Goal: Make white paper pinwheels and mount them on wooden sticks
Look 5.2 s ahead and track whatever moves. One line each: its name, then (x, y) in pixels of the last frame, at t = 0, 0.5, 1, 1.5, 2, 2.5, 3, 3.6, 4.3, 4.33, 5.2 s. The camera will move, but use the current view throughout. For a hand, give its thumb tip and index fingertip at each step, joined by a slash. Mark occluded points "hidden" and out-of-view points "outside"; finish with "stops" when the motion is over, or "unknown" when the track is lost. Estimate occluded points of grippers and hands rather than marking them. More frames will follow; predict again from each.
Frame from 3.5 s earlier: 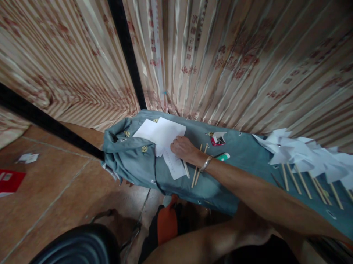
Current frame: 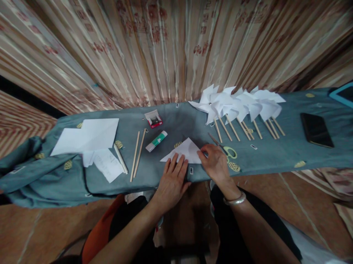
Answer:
right hand: (200, 151)/(199, 154) (193, 155)/(200, 144) (208, 160)/(213, 148) (211, 158)/(209, 150) (200, 153)/(199, 150) (199, 149)/(196, 150) (199, 149)/(196, 151) (197, 148)/(196, 151) (195, 160)/(198, 148) (195, 160)/(198, 148) (220, 165)/(212, 153)

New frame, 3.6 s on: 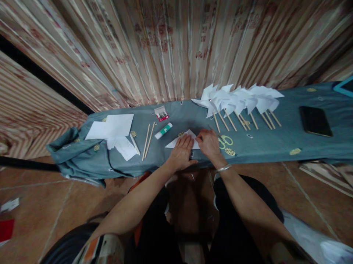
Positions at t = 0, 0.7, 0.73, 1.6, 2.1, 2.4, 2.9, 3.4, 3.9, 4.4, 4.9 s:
square white paper sheet: (188, 139) (189, 139) (189, 140) (191, 140) (189, 141) (188, 142) (188, 142) (185, 143) (186, 142) (189, 148) (188, 148)
left hand: (198, 162)/(193, 140) (198, 163)/(193, 140) (198, 163)/(193, 140) (198, 163)/(192, 140) (188, 165)/(184, 141) (175, 167)/(171, 145) (172, 165)/(165, 145) (190, 161)/(176, 147) (191, 150)/(184, 142) (184, 152)/(179, 140) (176, 163)/(188, 157)
right hand: (197, 136)/(196, 140) (195, 146)/(198, 137) (195, 146)/(198, 137) (216, 149)/(210, 140) (207, 154)/(199, 149) (207, 154)/(199, 150) (203, 147)/(203, 138) (198, 147)/(196, 139) (197, 158)/(193, 152) (206, 154)/(196, 147) (201, 157)/(195, 153)

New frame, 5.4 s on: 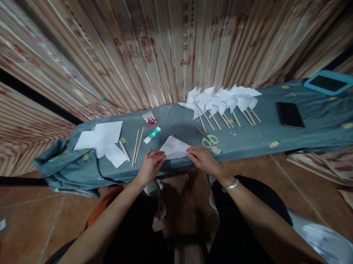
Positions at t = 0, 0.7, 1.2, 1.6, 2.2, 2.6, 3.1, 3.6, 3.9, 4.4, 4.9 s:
square white paper sheet: (174, 148) (172, 146) (170, 146) (170, 146) (170, 146) (171, 147) (173, 147) (172, 148) (171, 149) (170, 149) (166, 152)
left hand: (165, 158)/(167, 160) (178, 168)/(181, 153) (181, 169)/(180, 152) (181, 169)/(180, 151) (180, 169)/(180, 151) (180, 170)/(180, 152) (179, 169)/(179, 152) (161, 174)/(166, 157) (149, 179)/(154, 162) (155, 186)/(150, 166) (161, 173)/(163, 168)
right hand: (187, 155)/(185, 156) (186, 148)/(182, 145) (186, 147)/(182, 146) (186, 147)/(182, 146) (182, 148)/(181, 147) (181, 150)/(182, 146) (197, 148)/(193, 143) (191, 156)/(185, 152) (191, 156)/(185, 152) (183, 151)/(182, 142) (177, 152)/(176, 147)

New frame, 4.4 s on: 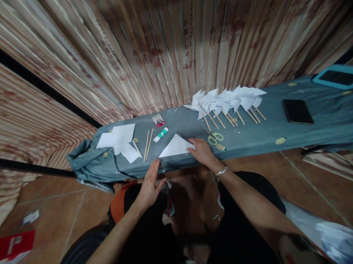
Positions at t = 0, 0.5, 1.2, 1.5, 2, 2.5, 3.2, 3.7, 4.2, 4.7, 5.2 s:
square white paper sheet: (176, 147) (173, 149) (172, 155) (171, 157) (163, 139) (159, 128) (162, 119) (165, 120) stops
green-handled scissors: (212, 136) (212, 136) (212, 136) (212, 136) (209, 137) (195, 146) (192, 152) stops
left hand: (164, 178)/(160, 160) (169, 167)/(171, 163) (159, 161)/(167, 163) (161, 160)/(161, 157) (152, 142)/(152, 139) (148, 135)/(148, 133) (152, 126)/(152, 125) (155, 127)/(154, 124) stops
right hand: (189, 148)/(188, 140) (184, 149)/(182, 145) (187, 160)/(184, 161) (203, 142)/(197, 139) (214, 141)/(213, 140) (196, 150)/(195, 145) (192, 157)/(186, 154) (190, 156)/(184, 154) (188, 157)/(183, 154) stops

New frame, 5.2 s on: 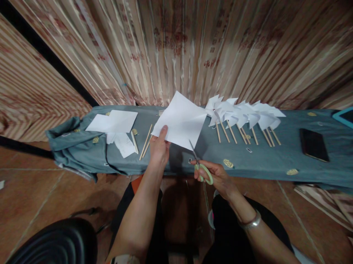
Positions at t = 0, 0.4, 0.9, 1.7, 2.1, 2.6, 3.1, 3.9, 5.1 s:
square white paper sheet: (180, 121) (182, 123) (185, 125) (187, 128) (186, 128) (189, 129) (189, 129) (190, 130) (181, 148)
green-handled scissors: (199, 164) (198, 163) (199, 162) (199, 161) (198, 160) (200, 160) (200, 160) (199, 159) (225, 156)
left hand: (167, 126)/(166, 123) (169, 127)/(169, 126) (171, 128)/(171, 127) (176, 129)/(174, 127) (174, 130)/(173, 128) (175, 131)/(176, 129) (177, 131)/(176, 130) (177, 132)/(177, 130) (170, 139)/(168, 138)
right hand: (197, 169)/(189, 164) (196, 169)/(189, 163) (196, 168)/(190, 162) (196, 167)/(191, 162) (195, 167)/(193, 162) (196, 166)/(195, 167) (196, 165)/(195, 167) (194, 166)/(197, 171) (211, 162)/(213, 153)

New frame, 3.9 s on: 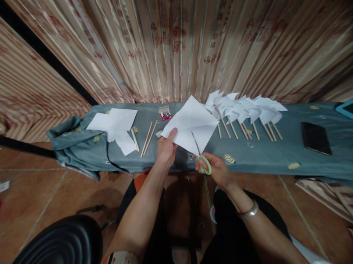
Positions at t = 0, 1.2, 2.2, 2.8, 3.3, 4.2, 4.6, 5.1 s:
square white paper sheet: (190, 125) (182, 144) (192, 136) (178, 124) (182, 125) stops
green-handled scissors: (200, 155) (224, 150) (215, 148) (193, 174) (196, 171) stops
left hand: (177, 128)/(177, 126) (171, 136)/(168, 134) (200, 148)/(193, 141) (185, 137)/(179, 131) stops
right hand: (195, 161)/(198, 166) (212, 157)/(213, 148) (204, 149)/(205, 143) (189, 183)/(185, 179) (190, 179)/(187, 175) stops

